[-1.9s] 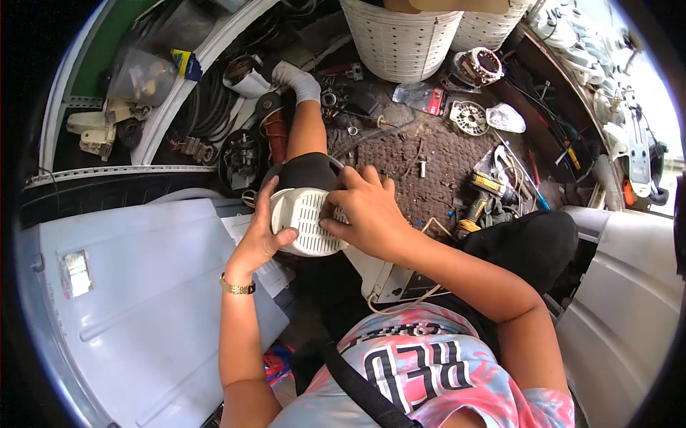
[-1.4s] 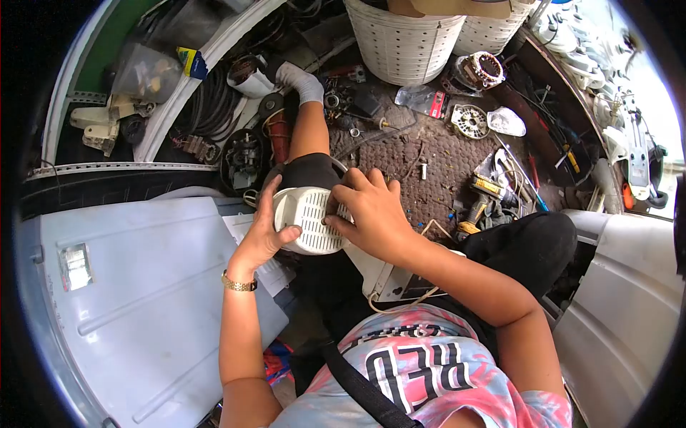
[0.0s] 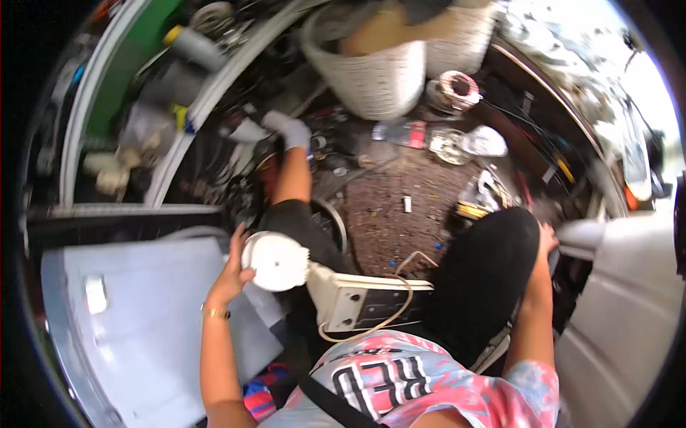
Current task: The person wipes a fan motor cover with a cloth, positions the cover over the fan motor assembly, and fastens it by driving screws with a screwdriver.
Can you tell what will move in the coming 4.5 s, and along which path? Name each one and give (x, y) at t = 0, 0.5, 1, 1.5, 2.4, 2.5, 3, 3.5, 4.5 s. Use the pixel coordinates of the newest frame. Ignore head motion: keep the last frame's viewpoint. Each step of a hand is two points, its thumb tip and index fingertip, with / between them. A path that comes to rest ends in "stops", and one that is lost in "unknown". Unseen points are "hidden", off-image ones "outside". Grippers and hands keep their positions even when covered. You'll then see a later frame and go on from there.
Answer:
long blue-handled screwdriver: hidden (538, 200) (398, 261) (393, 265) (305, 296) (314, 296) (302, 295) (301, 288) (300, 281)
right hand: (537, 228)/(537, 224) (577, 242)/(587, 221) (477, 286)/(483, 255) (490, 289)/(483, 261) (413, 389)/(415, 339) (439, 383)/(408, 346) (422, 393)/(344, 324) (381, 373)/(365, 306) (405, 325)/(329, 281)

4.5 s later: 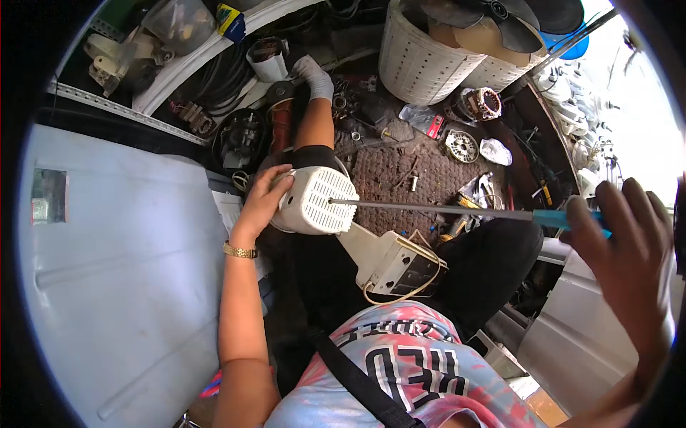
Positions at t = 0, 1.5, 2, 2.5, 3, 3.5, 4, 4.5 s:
white electric fan body: (315, 200) (313, 199) (295, 212) (287, 217) (316, 225) (348, 210) (372, 200) (417, 182)
long blue-handled screwdriver: (482, 212) (578, 193) hidden hidden hidden hidden hidden hidden
left hand: (287, 179)/(290, 170) (282, 181)/(276, 168) (267, 195)/(263, 171) (260, 201)/(261, 179) (282, 215)/(270, 173) (298, 185)/(289, 146) (358, 200)/(321, 131) (413, 191)/(392, 133)
right hand: (584, 239)/(589, 200) (547, 184)/(543, 169) (517, 240)/(517, 235) (405, 217)/(406, 195) (373, 274)/(378, 234) (402, 275)/(414, 221) (407, 262)/(416, 206) (420, 196)/(402, 182)

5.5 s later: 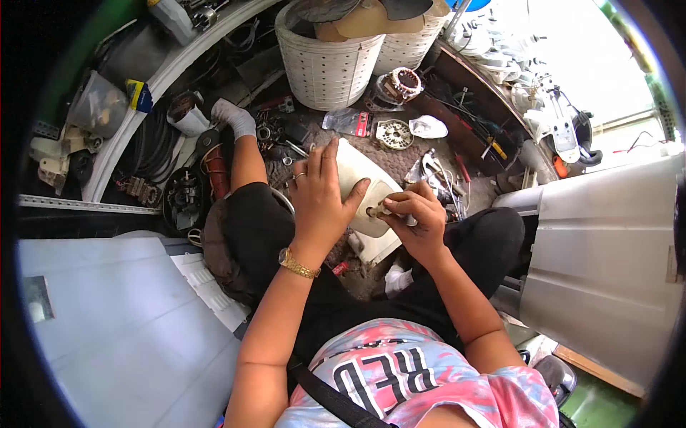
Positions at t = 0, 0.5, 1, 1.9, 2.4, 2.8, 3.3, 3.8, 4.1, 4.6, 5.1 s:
white electric fan body: (362, 190) (377, 206) (373, 198) (392, 203) (393, 203) (392, 191) (382, 184) (392, 206) (386, 212) (399, 224) (402, 233)
small white oscillation knob: (378, 212) (388, 226) (394, 228) (405, 231) (410, 235) (414, 239) (404, 232) (405, 236) (395, 245) (414, 259) hidden
left hand: (367, 182)/(334, 140) (375, 196)/(349, 153) (381, 202)/(354, 154) (359, 198)/(348, 147) (395, 240)/(379, 200) (394, 248)/(377, 201) (387, 238)/(368, 193) (393, 248)/(370, 198) (394, 249)/(377, 205) (400, 253)/(370, 205) (410, 250)/(381, 203)
right hand: (380, 217)/(386, 204) (385, 215)/(392, 180) (379, 190)/(389, 166) (403, 161)/(401, 144) (414, 238)/(429, 204) (412, 250)/(419, 237) (417, 234)/(412, 229) (405, 240)/(442, 172) (391, 255)/(416, 186) (409, 256)/(429, 198) (389, 241)/(397, 192)

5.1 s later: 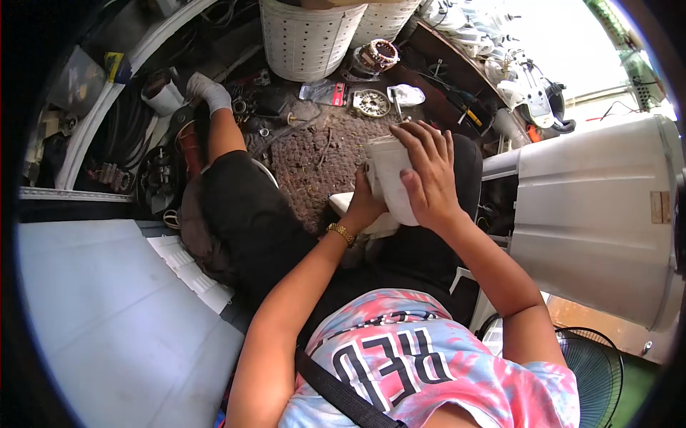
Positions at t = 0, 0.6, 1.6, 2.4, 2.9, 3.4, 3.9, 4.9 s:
white electric fan body: (397, 180) (407, 173) (413, 176) (391, 161) (381, 138) (360, 115) (329, 114) (310, 113)
small white oscillation knob: hidden hidden (438, 209) (319, 87) stops
left hand: (401, 203)/(367, 160) (406, 199)/(374, 158) (396, 195)/(381, 167) (392, 208)/(378, 180) (388, 194)/(367, 165) (356, 174)/(346, 154) (336, 172)/(324, 168) (338, 154)/(324, 153)
right hand: (395, 172)/(398, 128) (410, 156)/(414, 128) (441, 208)/(447, 199) (391, 111)/(406, 108) (370, 86)/(389, 84) (419, 85)/(418, 81) (406, 145)/(406, 139) (453, 218)/(455, 215)

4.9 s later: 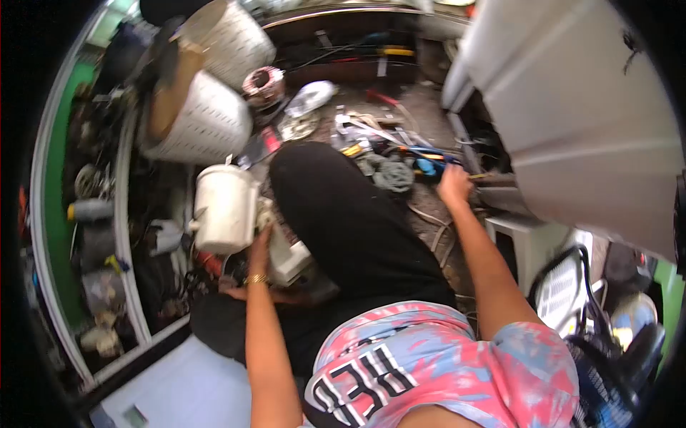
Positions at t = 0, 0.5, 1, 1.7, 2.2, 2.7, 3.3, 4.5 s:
white electric fan body: (227, 211) (236, 205) (233, 204) (229, 206) (232, 203) (231, 204) (234, 200) (176, 212)
long blue-handled screwdriver: (413, 150) (426, 129) (381, 217) (373, 215) (371, 214) (371, 213) (372, 195) (404, 118)
left hand: (269, 223)/(267, 221) (274, 227)/(272, 226) (271, 225)/(264, 218) (268, 226)/(261, 218) (271, 226)/(265, 218) (270, 226)/(262, 216) (272, 224)/(263, 215) (222, 213)/(220, 207)
right hand: (447, 176)/(450, 171) (448, 180)/(447, 175) (412, 266)/(408, 245) (399, 269)/(395, 248) (399, 269)/(395, 248) (400, 268)/(396, 248) (399, 243)/(396, 229) (450, 189)/(458, 188)

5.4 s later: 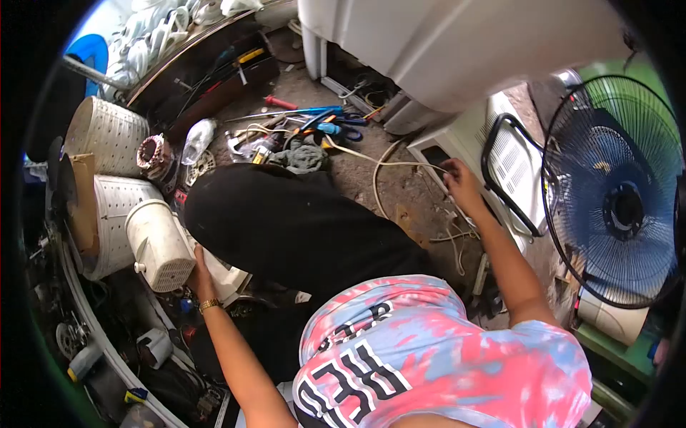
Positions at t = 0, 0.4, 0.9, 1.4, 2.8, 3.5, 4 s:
white electric fan body: (161, 246) (158, 235) (157, 241) (152, 277) (134, 316) (167, 295) (159, 282)
beige power cord: (402, 164) (429, 221) (422, 222) (419, 226) (255, 243) (334, 167) (337, 174)
left hand: (199, 246)/(189, 249) (197, 242)/(184, 239) (196, 247)/(178, 244) (189, 267)/(185, 266) (172, 297)/(170, 299) (202, 273)/(209, 274) (218, 280)/(212, 279)
right hand: (446, 177)/(444, 167) (449, 207)/(449, 208) (436, 220)/(440, 222) (426, 217)/(431, 216) (300, 36)/(292, 35) (310, 187)/(324, 184) (299, 196)/(305, 203)

